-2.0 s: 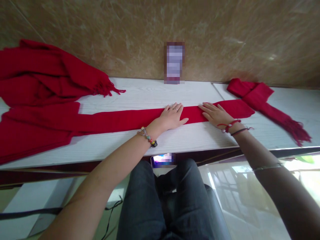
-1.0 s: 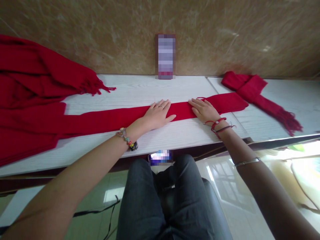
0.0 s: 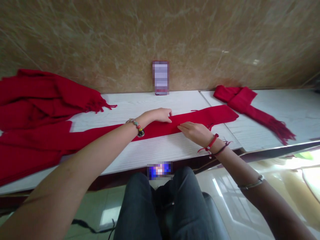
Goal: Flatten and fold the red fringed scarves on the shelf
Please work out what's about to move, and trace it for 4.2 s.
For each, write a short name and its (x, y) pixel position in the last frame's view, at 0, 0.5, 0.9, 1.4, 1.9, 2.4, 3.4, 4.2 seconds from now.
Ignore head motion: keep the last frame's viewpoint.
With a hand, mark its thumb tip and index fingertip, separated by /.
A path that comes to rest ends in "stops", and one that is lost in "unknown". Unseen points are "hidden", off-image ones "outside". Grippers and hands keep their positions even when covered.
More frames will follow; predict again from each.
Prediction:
long red fringed scarf: (100, 133) (99, 135) (100, 134) (141, 126) (152, 124) (158, 122) (162, 125) (161, 126)
left hand: (169, 122)/(171, 118) (172, 122)/(170, 122) (174, 118)/(175, 118) (185, 92)/(188, 93) unknown
right hand: (183, 131)/(178, 131) (182, 127)/(179, 127) (185, 126)/(183, 128) (202, 103)/(192, 96) (239, 104)/(229, 95) (234, 113)/(226, 106) (240, 111)/(231, 103) (224, 104)/(223, 103)

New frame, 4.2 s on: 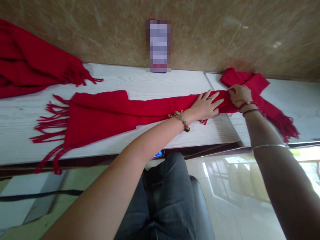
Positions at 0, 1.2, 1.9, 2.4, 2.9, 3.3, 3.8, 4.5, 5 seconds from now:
left hand: (217, 110)/(222, 99) (216, 111)/(222, 100) (217, 111)/(222, 100) (216, 111)/(222, 100) (216, 111)/(221, 100) (216, 111)/(221, 101) (216, 111)/(220, 99) (207, 108)/(217, 98) (206, 99)/(211, 97)
right hand: (230, 91)/(228, 90) (226, 94)/(231, 95) (235, 96)/(234, 93) (233, 94)/(231, 92) (230, 93)/(230, 93) (235, 93)/(231, 88) (227, 96)/(222, 90) (230, 102)/(224, 98) (228, 102)/(222, 97)

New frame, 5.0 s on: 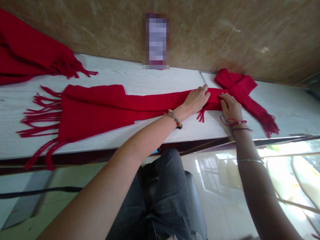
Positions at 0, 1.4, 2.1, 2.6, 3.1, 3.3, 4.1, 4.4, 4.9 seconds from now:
left hand: (201, 97)/(206, 96) (209, 97)/(213, 97) (208, 100)/(212, 102) (208, 105)/(219, 99) (208, 111)/(217, 104) (208, 112)/(217, 105) (208, 115)/(215, 101) (208, 115)/(215, 100) unknown
right hand: (221, 101)/(216, 96) (231, 103)/(226, 100) (231, 105)/(226, 105) (234, 104)/(228, 103) (235, 106)/(228, 106) (238, 99)/(227, 97) (219, 95)/(214, 90) (226, 97)/(223, 89) (232, 101)/(229, 94)

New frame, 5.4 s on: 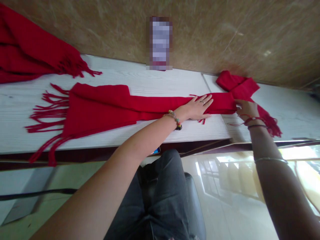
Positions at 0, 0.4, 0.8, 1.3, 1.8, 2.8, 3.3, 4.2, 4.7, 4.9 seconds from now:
long red fringed scarf: (156, 107) (155, 108) (156, 108) (155, 107) (155, 108) (153, 108) (149, 110) (144, 110) (139, 110) (136, 111)
left hand: (210, 116)/(212, 100) (210, 116)/(212, 100) (209, 115)/(212, 100) (209, 114)/(211, 101) (207, 115)/(210, 101) (86, 84)/(94, 79) (82, 83)/(97, 81) (81, 101)/(92, 84) (51, 87)/(50, 68) unknown
right hand: (236, 108)/(231, 102) (224, 97)/(219, 92) (219, 99)/(216, 93) (215, 100)/(212, 94) (214, 101)/(212, 94) (163, 102)/(159, 97) (147, 114)/(140, 104) (144, 115)/(136, 106) (147, 114)/(139, 108) (147, 114)/(139, 108)

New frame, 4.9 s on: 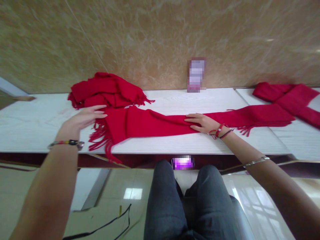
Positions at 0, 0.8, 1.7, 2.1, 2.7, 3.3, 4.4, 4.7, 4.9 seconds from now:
right hand: (191, 127)/(183, 122) (191, 126)/(184, 122) (197, 128)/(189, 126) (199, 124)/(190, 120) (200, 129)/(190, 129) (203, 126)/(193, 124) (203, 124)/(193, 122) (201, 130)/(193, 129) (199, 133)/(192, 127)

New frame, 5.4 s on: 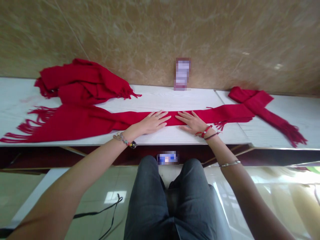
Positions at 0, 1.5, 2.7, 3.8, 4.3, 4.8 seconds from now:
long red fringed scarf: (169, 118) (154, 117) stops
right hand: (180, 126)/(175, 117) (199, 117)/(197, 110) (190, 120)/(188, 112) (200, 116)/(203, 109) (181, 121)/(183, 112) (195, 120)/(196, 112)

